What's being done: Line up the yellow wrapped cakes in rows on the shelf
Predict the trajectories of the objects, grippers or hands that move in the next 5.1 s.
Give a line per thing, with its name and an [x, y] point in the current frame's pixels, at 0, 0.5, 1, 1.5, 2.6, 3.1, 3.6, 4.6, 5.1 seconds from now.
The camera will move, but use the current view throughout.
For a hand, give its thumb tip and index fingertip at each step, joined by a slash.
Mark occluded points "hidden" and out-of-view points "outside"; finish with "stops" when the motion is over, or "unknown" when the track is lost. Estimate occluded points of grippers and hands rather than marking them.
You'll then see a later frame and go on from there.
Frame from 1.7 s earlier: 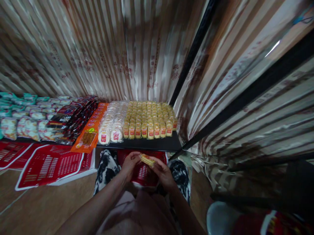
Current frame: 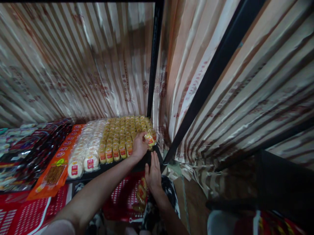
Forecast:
yellow wrapped cake: [150, 140] [154, 134] [154, 138] stops
left hand: [147, 140]/[148, 134] [154, 135]/[157, 129] [153, 140]/[156, 135] [153, 139]/[154, 134] [133, 198]/[136, 197] unknown
right hand: [148, 164]/[152, 152] [146, 159]/[146, 147] [146, 159]/[145, 150] [145, 160]/[145, 151] [133, 195]/[131, 193] unknown

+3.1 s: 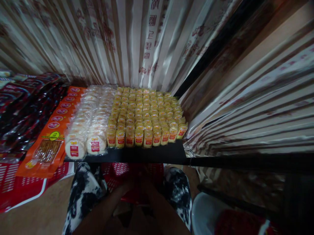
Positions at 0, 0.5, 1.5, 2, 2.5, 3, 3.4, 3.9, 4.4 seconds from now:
yellow wrapped cake: hidden hidden [140, 181] [143, 180] [146, 182] [147, 175] [160, 158] [182, 139] [185, 134]

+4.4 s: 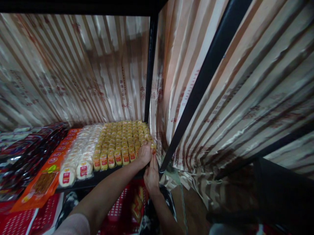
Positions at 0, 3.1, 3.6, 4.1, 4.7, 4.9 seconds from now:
yellow wrapped cake: hidden hidden [122, 194] [131, 198] [134, 174] [140, 161]
left hand: [151, 149]/[152, 145] [121, 192]/[120, 192] [116, 194]/[113, 191] [128, 207]/[127, 203] [133, 179]/[133, 176] [139, 167]/[139, 165]
right hand: [150, 168]/[153, 155] [122, 198]/[122, 193] [124, 196]/[125, 194] [129, 188]/[133, 179] [142, 184]/[142, 172] [142, 184]/[141, 171]

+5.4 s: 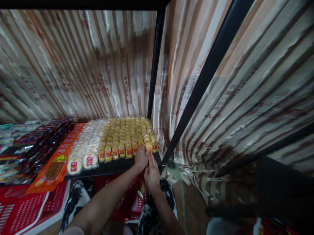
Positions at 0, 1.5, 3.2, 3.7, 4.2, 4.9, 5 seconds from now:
yellow wrapped cake: hidden hidden hidden hidden [121, 190] [127, 181] [130, 179]
left hand: [147, 151]/[148, 148] [141, 166]/[146, 163] unknown
right hand: [149, 167]/[148, 154] [146, 174]/[143, 168] [124, 185]/[126, 181] [123, 188]/[122, 189] unknown

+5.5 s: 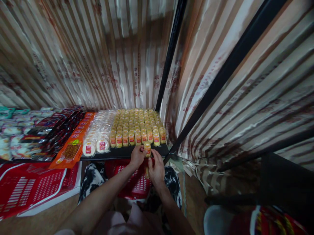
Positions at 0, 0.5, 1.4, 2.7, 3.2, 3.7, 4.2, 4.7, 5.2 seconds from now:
yellow wrapped cake: [147, 150] [150, 140] stops
yellow wrapped cake: hidden hidden hidden hidden hidden hidden [128, 173] [133, 171] [138, 150]
left hand: [145, 151]/[146, 149] [149, 143]/[149, 141] [147, 147]/[151, 146] unknown
right hand: [151, 159]/[151, 150] [152, 156]/[151, 145] [152, 157]/[150, 147] [135, 166]/[136, 167] [137, 168]/[138, 167] unknown

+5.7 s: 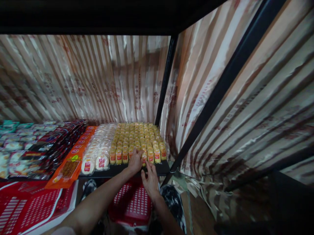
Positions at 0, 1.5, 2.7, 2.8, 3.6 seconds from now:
left hand: [142, 158]/[144, 152] [144, 171]/[148, 163] [140, 169]/[145, 159] [141, 166]/[145, 157] [161, 142]/[162, 140]
right hand: [144, 171]/[145, 160] [150, 157]/[157, 149] [153, 150]/[163, 149] stops

